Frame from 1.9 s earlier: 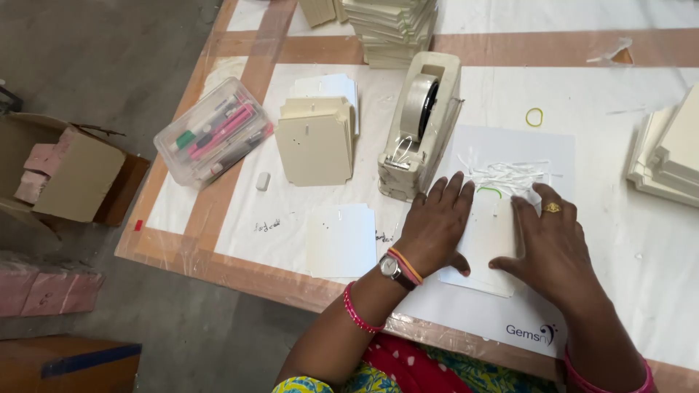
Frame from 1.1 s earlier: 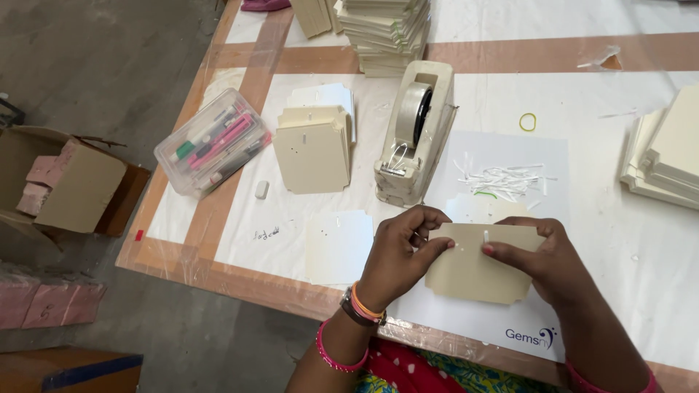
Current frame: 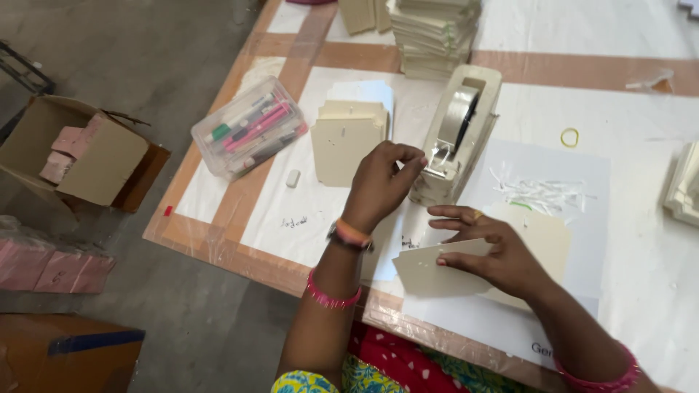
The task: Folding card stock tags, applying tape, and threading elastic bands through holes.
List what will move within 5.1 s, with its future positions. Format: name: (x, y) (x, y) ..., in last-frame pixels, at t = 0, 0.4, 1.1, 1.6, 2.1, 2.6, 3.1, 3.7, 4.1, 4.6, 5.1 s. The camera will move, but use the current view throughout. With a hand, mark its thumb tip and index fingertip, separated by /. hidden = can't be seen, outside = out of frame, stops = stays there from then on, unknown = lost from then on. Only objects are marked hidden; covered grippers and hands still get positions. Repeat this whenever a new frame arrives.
cream notched card tag: (446, 269) (435, 269) (435, 275) (436, 268) (484, 275) (498, 270) (490, 272) (494, 268) (495, 272) (374, 251) (370, 249)
cream notched card tag: (526, 249) (526, 249) (526, 249) (526, 249) (526, 249) (526, 249) (526, 249) (526, 249) (526, 249) (526, 249) (547, 266)
left hand: (420, 159)/(423, 155) (431, 160)/(428, 164) (432, 164)/(418, 139) (426, 182)/(417, 160) (413, 192)/(414, 165) (480, 253)/(474, 209) (486, 253)/(468, 205) (502, 253)/(457, 219) (498, 252)/(461, 220) (351, 233)/(347, 220) (493, 297)/(479, 213)
right hand: (441, 263)/(438, 255) (432, 255)/(431, 244) (428, 257)/(425, 242) (433, 254)/(430, 241) (491, 260)/(491, 254) (498, 263)/(490, 249) (496, 271)/(488, 250) (506, 262)/(498, 253) (511, 258)/(500, 258) (534, 243)/(557, 219) (510, 304)/(549, 221)

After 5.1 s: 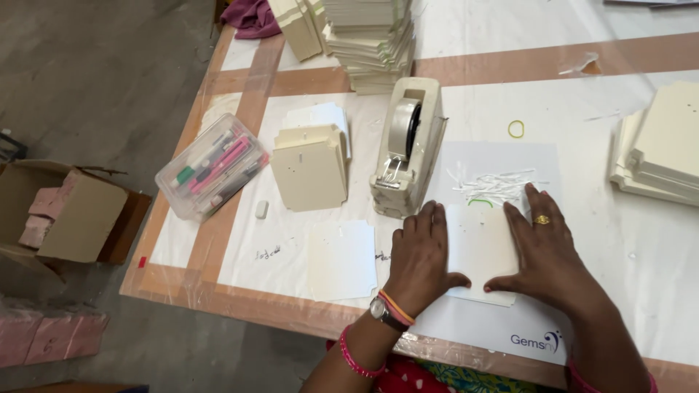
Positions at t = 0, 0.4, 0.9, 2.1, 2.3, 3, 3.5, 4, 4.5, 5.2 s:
cream notched card tag: (482, 251) (494, 257) (471, 273) (416, 278) (419, 278) (406, 265) (453, 247) (469, 252) (457, 256) (454, 260)
left hand: (467, 286)/(439, 207) (457, 260)/(436, 217) (431, 262)/(424, 255) (394, 159)/(395, 159) (400, 156)/(390, 151) (394, 177)/(376, 174) (384, 201)/(373, 174) (451, 242)/(440, 206) (452, 242)/(425, 210) (455, 248)/(405, 205)
right hand: (486, 289)/(509, 203) (488, 257)/(513, 214) (476, 274)/(477, 263) (413, 259)/(407, 249) (413, 258)/(408, 247) (407, 250)/(406, 246) (460, 232)/(458, 225) (475, 246)/(468, 232) (463, 263)/(455, 247) (471, 241)/(464, 241)

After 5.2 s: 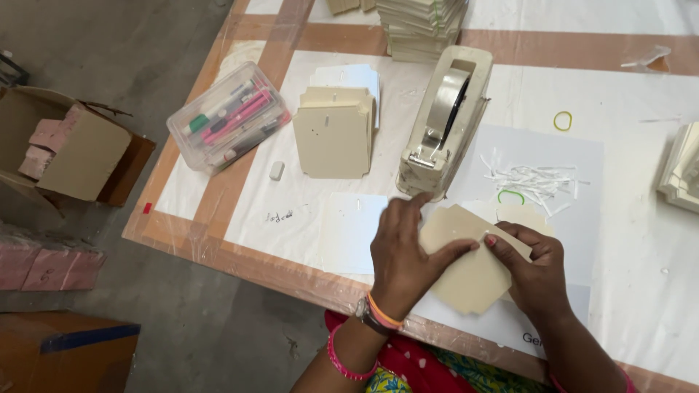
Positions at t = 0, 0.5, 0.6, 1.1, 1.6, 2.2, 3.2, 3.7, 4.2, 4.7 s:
cream notched card tag: (473, 259) (372, 244) (360, 241) (349, 247) stops
cream notched card tag: (516, 218) (516, 218) (516, 218) (516, 218) (516, 218) (534, 245) (433, 262) (445, 265) (433, 264) (516, 192)
left hand: (476, 246)/(429, 195) (356, 212)/(350, 200) (341, 213)/(325, 196) (472, 249)/(611, 162) (458, 250)/(447, 215) (470, 267)/(470, 204) (430, 141)/(415, 152) (428, 141)/(424, 140) (416, 157)/(399, 145) (413, 171)/(396, 150)
right hand: (490, 240)/(482, 239) (543, 224)/(528, 209) (582, 218)/(553, 192) (530, 219)/(533, 197) (507, 234)/(525, 195) (498, 264)/(518, 204) (436, 244)/(424, 233) (434, 247)/(425, 233) (426, 246)/(423, 235) (534, 198)/(522, 195)

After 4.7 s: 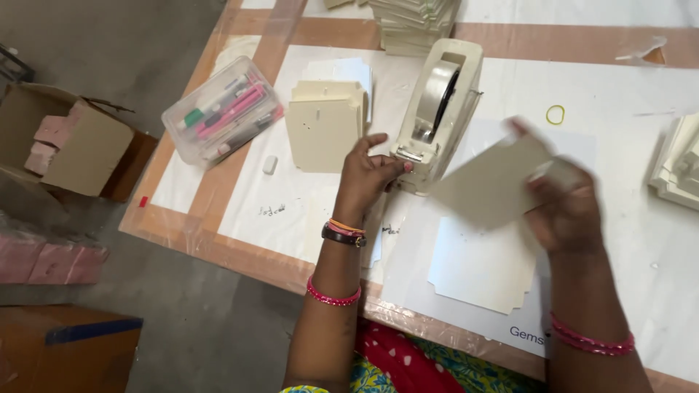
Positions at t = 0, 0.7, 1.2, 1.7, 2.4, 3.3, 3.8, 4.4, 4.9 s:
cream notched card tag: (494, 183) (499, 267) (513, 296) (500, 289) (512, 315) (341, 227) stops
cream notched card tag: (484, 260) (484, 260) (484, 260) (484, 260) (484, 260) (481, 269) (493, 277) (419, 252) (412, 263)
left hand: (406, 164)/(391, 142) (467, 276)/(467, 214) (493, 279)/(485, 220) (502, 272)/(469, 215) (523, 302)/(484, 232) (454, 293)/(454, 210) (451, 263)/(444, 254) (415, 140)/(414, 142) (407, 149)/(387, 130)
right hand: (523, 192)/(511, 189) (515, 262)/(507, 248) (506, 290)/(497, 274) (505, 283)/(506, 270) (516, 297)/(513, 283) (483, 311)/(515, 229) (481, 294)/(479, 278) (422, 236)/(413, 227) (413, 245)/(407, 239)

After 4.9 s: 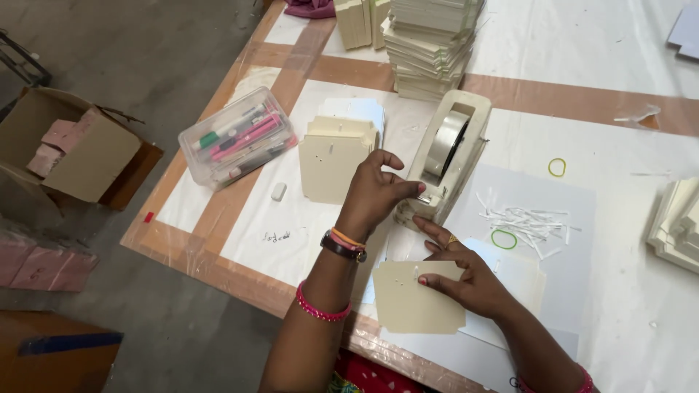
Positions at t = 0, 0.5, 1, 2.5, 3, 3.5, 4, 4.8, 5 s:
cream notched card tag: (419, 297) (432, 279) (483, 286) (471, 293) (368, 255) (378, 261) (368, 252) stops
cream notched card tag: (507, 284) (507, 284) (507, 284) (507, 284) (507, 284) (507, 284) (524, 293) (500, 339) (473, 297)
left hand: (419, 186)/(401, 166) (418, 198)/(412, 178) (410, 222)/(407, 179) (474, 275)/(453, 262) (343, 220)/(325, 208) (364, 236)/(359, 202) (475, 308)/(484, 232) (445, 295)/(445, 292) (403, 211)/(406, 211)
right hand: (421, 279)/(415, 272) (436, 266)/(429, 256) (494, 279)/(490, 268) (482, 282)/(478, 278) (518, 304)/(555, 248) (508, 331)/(550, 248) (488, 329)/(532, 244) (492, 309)/(495, 297) (481, 289)/(473, 280)

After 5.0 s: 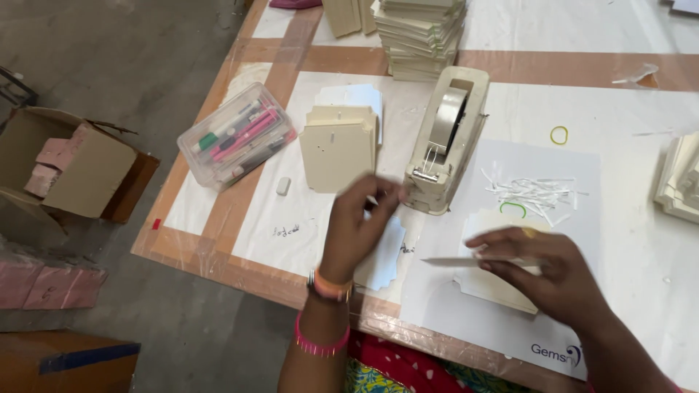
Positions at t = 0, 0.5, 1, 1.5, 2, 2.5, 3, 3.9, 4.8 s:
cream notched card tag: (481, 262) (446, 256) (449, 251) (458, 240) (508, 223) (556, 211) (521, 217) (475, 261) (441, 248)
left hand: (400, 194)/(403, 193) (427, 155)/(426, 155) (423, 167)/(412, 158) (416, 178)/(407, 158) (432, 217)/(430, 162) (478, 219)/(466, 167) (486, 223)/(441, 174) (392, 156)/(393, 150) (421, 160)/(409, 135)
right hand: (486, 264)/(477, 256) (439, 248)/(427, 235) (437, 246)/(426, 234) (469, 236)/(460, 224) (516, 227)/(505, 222) (496, 238)/(485, 231) (496, 244)/(489, 239) (472, 246)/(464, 237) (433, 245)/(424, 235)

